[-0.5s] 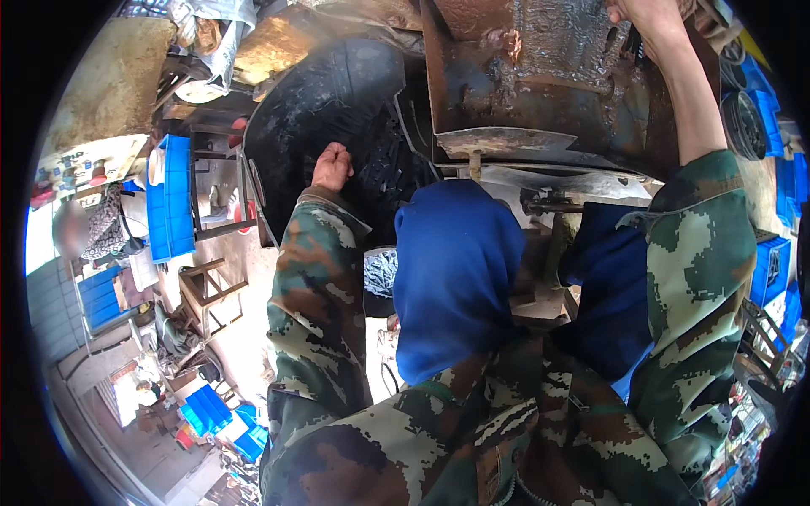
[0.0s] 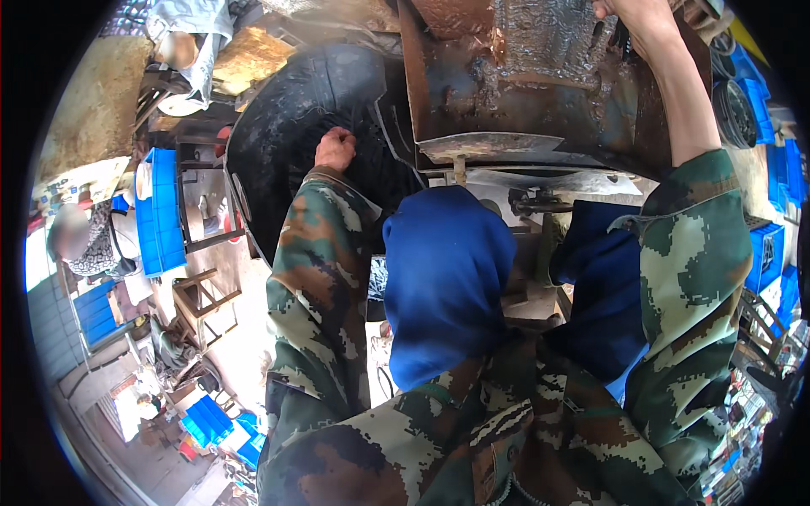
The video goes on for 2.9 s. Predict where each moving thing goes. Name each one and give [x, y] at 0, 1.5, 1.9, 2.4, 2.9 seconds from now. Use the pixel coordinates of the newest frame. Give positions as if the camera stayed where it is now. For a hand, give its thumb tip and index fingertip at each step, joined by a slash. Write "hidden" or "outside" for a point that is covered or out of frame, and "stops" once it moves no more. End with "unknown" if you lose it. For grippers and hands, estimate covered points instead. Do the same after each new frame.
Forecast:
bunch of dark metal strips: hidden [362, 167] [356, 161] [349, 157] [349, 160]
left hand: [345, 141]/[345, 139] [378, 193]/[364, 181] [375, 185]/[356, 173] [355, 180]/[344, 170] [343, 179]/[346, 187]

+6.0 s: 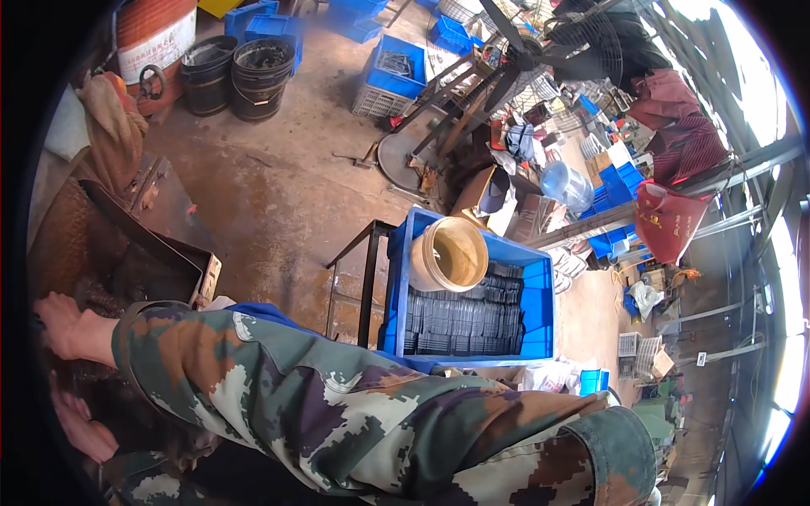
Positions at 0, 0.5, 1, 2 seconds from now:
bunch of dark metal strips: hidden [98, 392] [98, 372] [102, 324]

